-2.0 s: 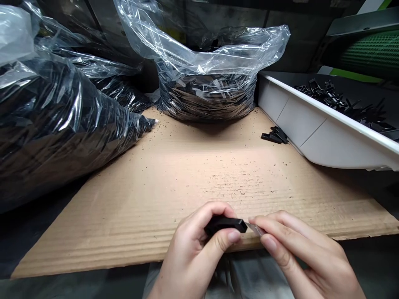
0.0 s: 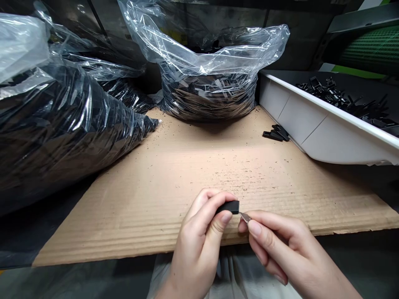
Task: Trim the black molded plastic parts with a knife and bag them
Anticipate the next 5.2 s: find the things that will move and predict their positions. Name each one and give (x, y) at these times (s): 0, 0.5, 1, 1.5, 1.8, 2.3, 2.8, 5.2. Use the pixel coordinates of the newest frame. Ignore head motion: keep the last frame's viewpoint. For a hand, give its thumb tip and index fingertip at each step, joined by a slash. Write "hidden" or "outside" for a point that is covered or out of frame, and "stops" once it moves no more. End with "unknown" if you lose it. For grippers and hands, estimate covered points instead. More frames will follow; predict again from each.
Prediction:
craft knife with cream handle: (247, 218) (279, 220) (239, 218) (245, 229) (243, 224) (245, 229) (254, 216) hidden
long black plastic lever: (228, 208) (233, 211) (225, 214) (226, 223) (226, 228) (231, 230) (227, 221) hidden
left hand: (226, 213)/(239, 204) (228, 213)/(242, 208) (225, 203)/(235, 223) (224, 200)/(229, 236) (223, 204)/(225, 245) (226, 212)/(233, 246) (221, 205)/(229, 241) (224, 112)/(220, 107)
right hand: (243, 222)/(241, 246) (273, 204)/(271, 217) (249, 234)/(228, 203) (250, 237)/(233, 231) (251, 232)/(234, 235) (260, 243)/(241, 230) (259, 230)/(246, 222) unknown

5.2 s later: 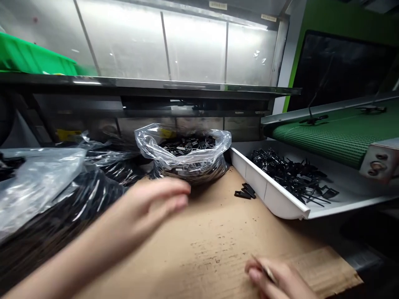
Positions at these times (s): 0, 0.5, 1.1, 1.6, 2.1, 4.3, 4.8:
craft knife with cream handle: hidden (239, 199) (224, 284) (217, 291) (215, 289) hidden outside
long black plastic lever: (243, 195) (234, 202) (206, 289) (205, 294) (204, 292) outside outside

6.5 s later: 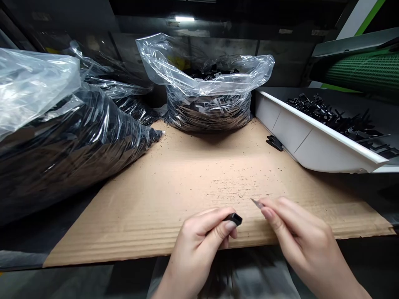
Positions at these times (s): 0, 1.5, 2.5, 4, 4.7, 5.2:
craft knife with cream handle: (258, 204) (251, 221) (332, 204) (312, 214) outside outside
long black plastic lever: (233, 220) (235, 223) (249, 156) (262, 195) hidden hidden
left hand: (235, 223)/(239, 243) (236, 222)/(244, 234) (294, 160)/(255, 189) (274, 162)/(257, 203) (226, 22)/(222, 36) unknown
right hand: (266, 217)/(256, 213) (260, 233)/(249, 225) (302, 202)/(306, 220) (282, 198)/(274, 192) (376, 107)/(339, 119) (381, 20)/(389, 13)

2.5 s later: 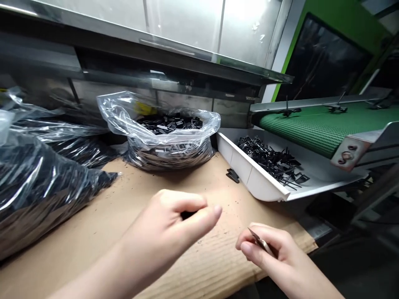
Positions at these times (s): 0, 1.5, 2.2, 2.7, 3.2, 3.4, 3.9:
craft knife with cream handle: (262, 243) (246, 258) (290, 177) (311, 114) (231, 223) (217, 212) (203, 197)
long black plastic lever: (188, 215) (212, 245) hidden hidden hidden hidden hidden
black plastic sprue runner: (287, 110) (287, 110) (287, 110) (283, 104) (180, 236) (189, 222) (196, 210)
short black plastic clip: hidden hidden hidden hidden (164, 254) (169, 235) (194, 229)
short black plastic clip: hidden hidden hidden hidden (178, 226) (173, 217) (180, 221)
long black plastic lever: hidden hidden hidden hidden (202, 240) (208, 222) hidden
left hand: (220, 214)/(193, 247) (222, 207)/(208, 255) (177, 107)/(178, 109) unknown
right hand: (241, 246)/(247, 265) (228, 245)/(216, 242) (268, 167)/(257, 171) (274, 106)/(277, 102) (212, 220)/(202, 219) (212, 212)/(203, 205) (190, 200)/(196, 202)

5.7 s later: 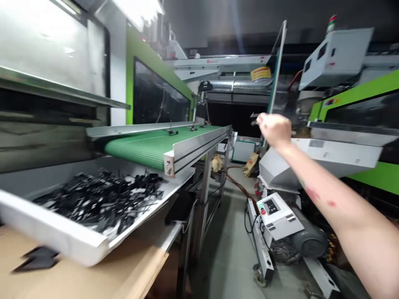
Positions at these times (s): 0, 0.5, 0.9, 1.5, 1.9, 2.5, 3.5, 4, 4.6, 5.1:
right hand: (256, 125)/(251, 124) (184, 227)/(183, 221) unknown

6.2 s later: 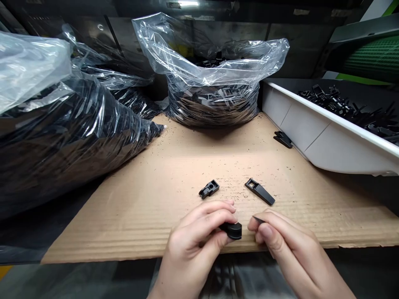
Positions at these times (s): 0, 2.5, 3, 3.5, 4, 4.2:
craft knife with cream handle: (259, 222) hidden (244, 235) (262, 214) (242, 230) (241, 245)
short black plastic clip: (209, 189) (229, 229) (231, 225) (231, 230) (231, 233) (231, 227)
left hand: (224, 229)/(241, 225) (230, 240)/(238, 226) (225, 230)/(240, 221) (230, 238)/(242, 228) (226, 235)/(241, 223) (225, 229)/(238, 218)

